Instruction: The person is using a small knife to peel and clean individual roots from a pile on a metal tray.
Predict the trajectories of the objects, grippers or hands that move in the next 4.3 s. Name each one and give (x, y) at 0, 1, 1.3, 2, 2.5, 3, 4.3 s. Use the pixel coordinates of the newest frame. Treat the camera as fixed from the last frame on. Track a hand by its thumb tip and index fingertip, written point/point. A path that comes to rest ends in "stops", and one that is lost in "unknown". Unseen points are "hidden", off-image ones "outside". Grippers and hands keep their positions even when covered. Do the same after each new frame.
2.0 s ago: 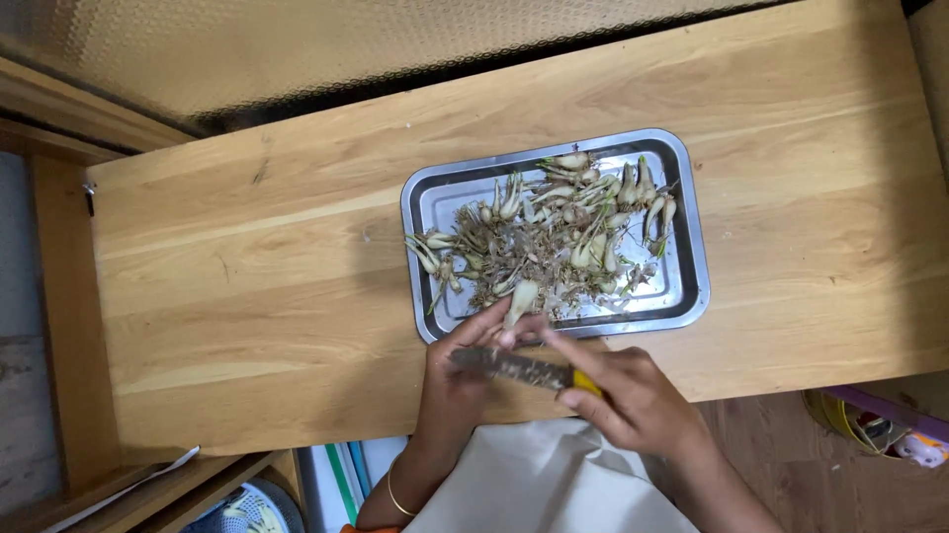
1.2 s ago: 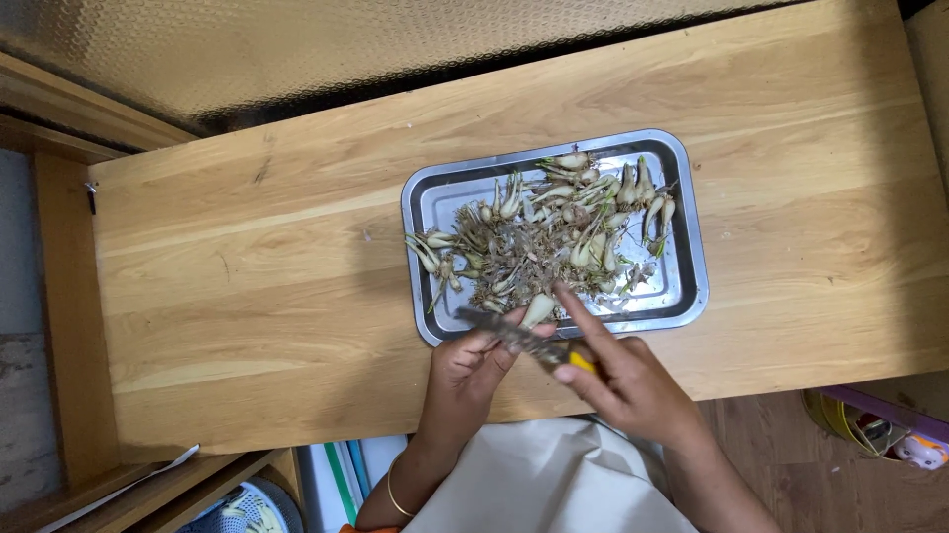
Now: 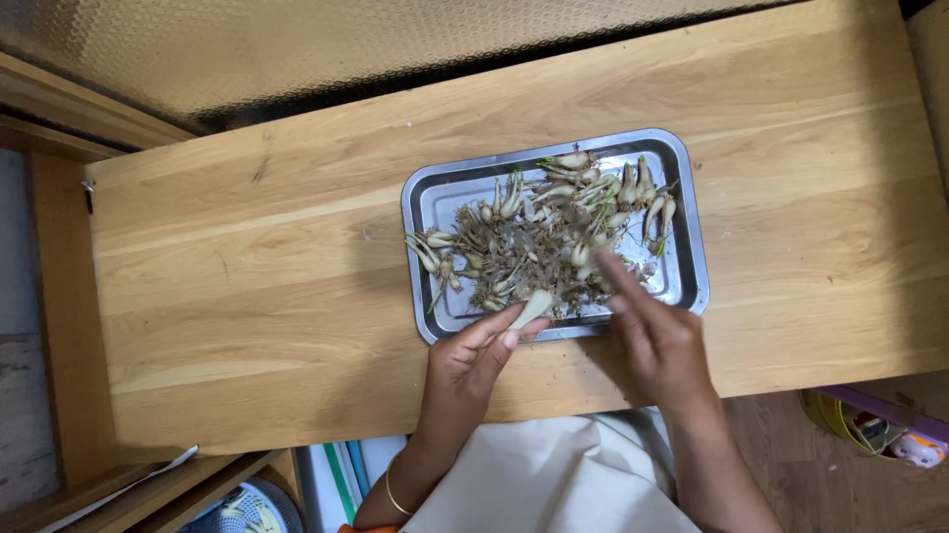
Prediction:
small knife with yellow handle: (611, 284) (581, 311) (601, 307) (547, 357) (563, 330) (550, 346) (562, 294)
pale tapered root bulb: (534, 306) (542, 308) (558, 298) (541, 316) (532, 311) (526, 308) (523, 307)
left hand: (515, 338)/(526, 302) (516, 339)/(541, 313) (501, 327)/(537, 308) (523, 357)/(532, 317) (516, 347)/(535, 325) (511, 349)/(535, 331) (511, 338)/(531, 303)
right hand: (614, 305)/(609, 257) (598, 340)/(574, 291) (617, 328)/(597, 278) (566, 381)/(562, 295) (578, 360)/(578, 289) (565, 369)/(550, 328) (580, 327)/(569, 290)

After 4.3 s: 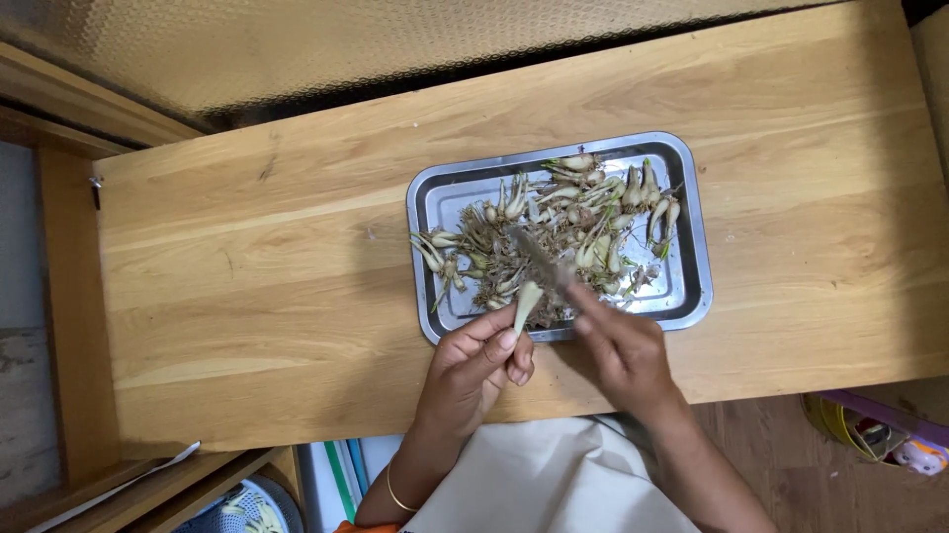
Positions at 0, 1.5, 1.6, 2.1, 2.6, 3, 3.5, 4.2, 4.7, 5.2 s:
small knife with yellow handle: (565, 292) (552, 355) (550, 345) (561, 300) (565, 307) (562, 305) (551, 286) (538, 243) (537, 253) (518, 252)
pale tapered root bulb: (526, 303) (543, 308) (542, 304) (537, 312) (536, 310) (529, 299) (521, 284) (508, 238) (507, 243) (501, 254)
left hand: (514, 335)/(534, 300) (513, 354)/(532, 308) (518, 347)/(535, 344) (517, 350)/(536, 305) (521, 344)/(541, 306) (520, 316)/(535, 292) (516, 303)/(523, 271) (511, 245)/(510, 218) (507, 249)/(513, 230) (503, 254)/(524, 271)
right hand: (582, 325)/(572, 287) (572, 379)/(574, 283) (567, 371)/(570, 279) (583, 340)/(580, 297) (583, 331)/(561, 281) (597, 319)/(562, 271) (574, 296)/(535, 266) (559, 248)/(517, 218) (546, 256)/(516, 226) (534, 263)/(508, 221)

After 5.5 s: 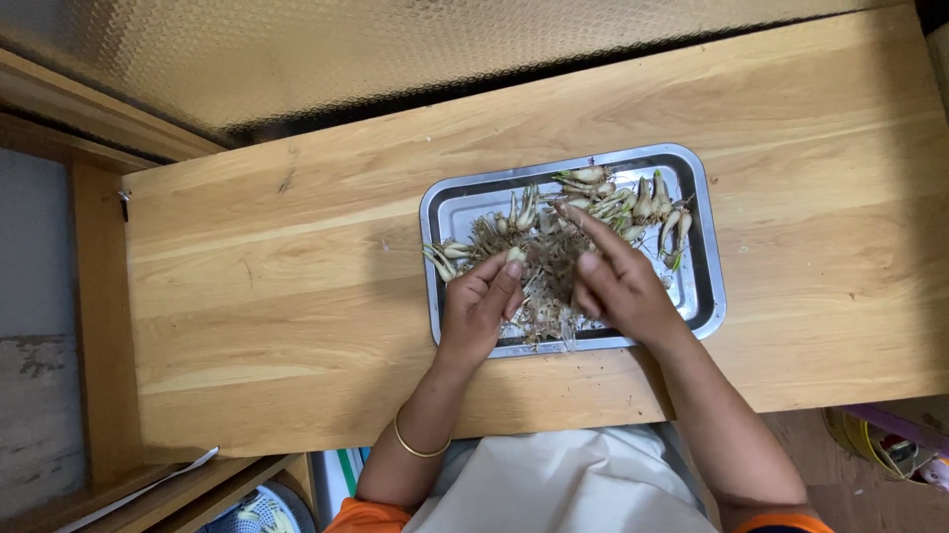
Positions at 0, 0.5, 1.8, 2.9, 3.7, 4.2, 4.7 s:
small knife with yellow handle: (571, 259) (557, 275) (564, 289) (578, 283) (558, 299) (579, 289) (581, 287)
pale tapered root bulb: (515, 258) (527, 267) (540, 280) (540, 288) (537, 292) (541, 279) (546, 280)
left hand: (512, 266)/(527, 247) (524, 276)/(545, 272) (531, 285)/(560, 282) (530, 288)/(556, 297) (543, 291)/(555, 280) (548, 293)/(546, 270) (551, 292)/(546, 272)
right hand: (586, 257)/(565, 212) (559, 271)/(540, 234) (587, 295)/(553, 259) (599, 282)/(568, 339) (573, 308)/(558, 258) (599, 292)/(553, 263) (598, 288)/(557, 266)

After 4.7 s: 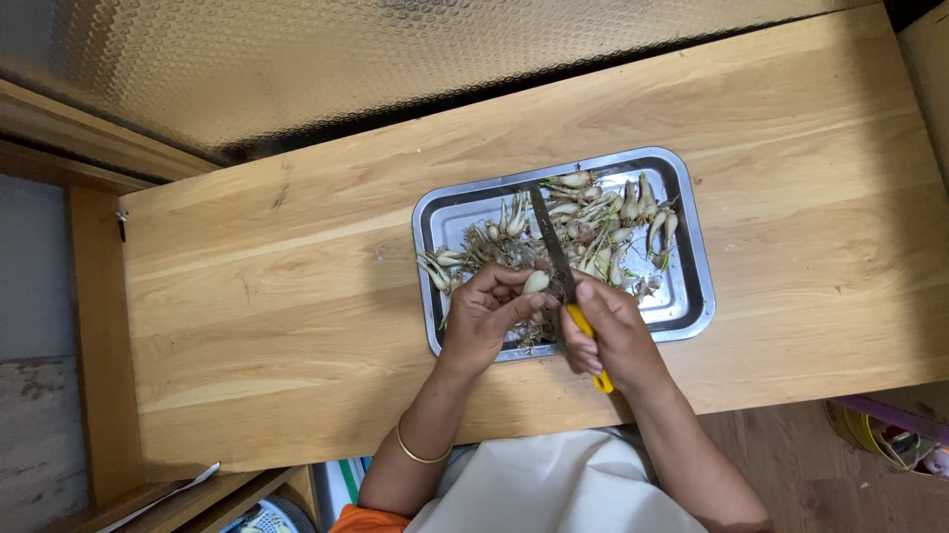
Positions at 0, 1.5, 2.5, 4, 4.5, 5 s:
small knife with yellow handle: (569, 289) (551, 305) (562, 299) (564, 301) (553, 300) (548, 309)
pale tapered root bulb: (535, 283) (524, 288) (528, 294) (517, 294) (524, 298) (520, 286)
left hand: (541, 295)/(536, 275) (523, 295)/(535, 278) (532, 299)/(540, 283) (523, 302)/(526, 284) (529, 302)/(534, 290) (510, 290)/(527, 297)
right hand: (587, 289)/(546, 269) (568, 315)/(546, 274) (581, 303)/(540, 279) (586, 315)/(548, 275) (570, 318)/(545, 283) (564, 328)/(545, 265)

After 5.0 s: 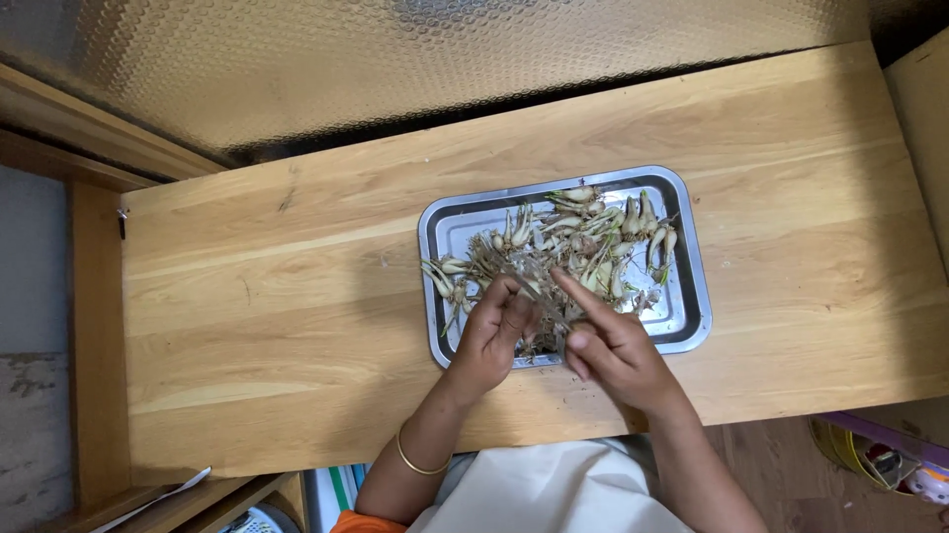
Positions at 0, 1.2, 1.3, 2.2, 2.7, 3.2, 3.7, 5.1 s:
small knife with yellow handle: (556, 317) (545, 306) (547, 299) (547, 301) (582, 289) (552, 317) (547, 309) (553, 319)
left hand: (518, 297)/(534, 304) (518, 288)/(545, 323) (521, 289)/(551, 312) (530, 298)/(544, 322) (526, 295)/(548, 288) (530, 297)/(540, 315) (530, 299)/(547, 312) (534, 301)/(551, 307)
right hand: (572, 335)/(554, 274) (561, 322)/(547, 267) (566, 315)/(551, 272) (566, 322)/(548, 286) (597, 300)/(581, 252) (573, 330)/(548, 291) (567, 333)/(552, 287) (575, 336)/(552, 292)

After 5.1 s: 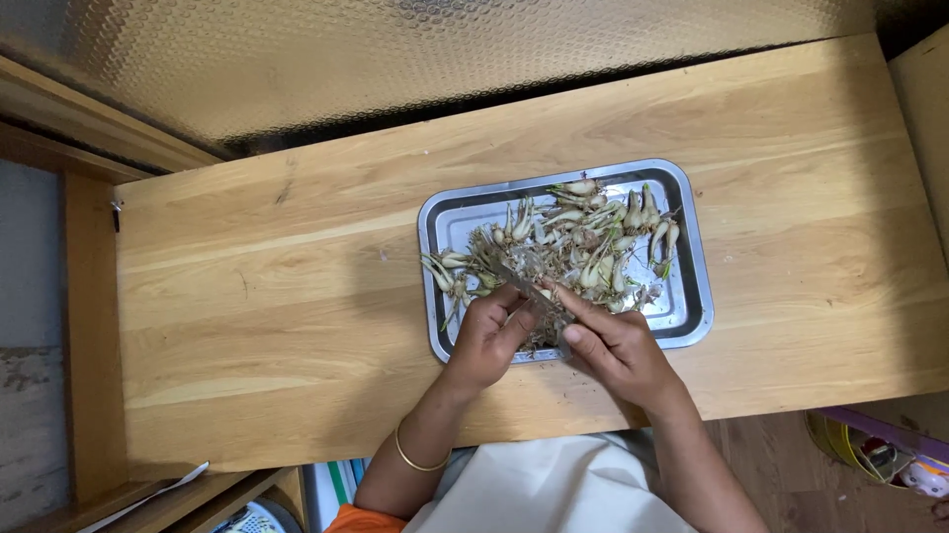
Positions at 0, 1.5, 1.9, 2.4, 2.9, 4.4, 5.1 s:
small knife with yellow handle: (555, 314) (551, 312) (573, 303) (554, 302) (552, 294) (564, 313) (562, 321)
pale tapered root bulb: (540, 296) (537, 287) (542, 293) (533, 293) (536, 297) (542, 313) (539, 316)
left hand: (535, 296)/(553, 302) (524, 290)/(549, 288) (539, 297)/(553, 288) (528, 293)/(543, 292) (537, 298)/(544, 299) (544, 323)/(540, 305) (538, 326)/(535, 310)
right hand: (576, 331)/(554, 286) (564, 327)/(557, 269) (592, 315)/(560, 282) (566, 322)/(545, 279) (563, 315)/(545, 287) (571, 338)/(558, 305) (575, 342)/(556, 302)

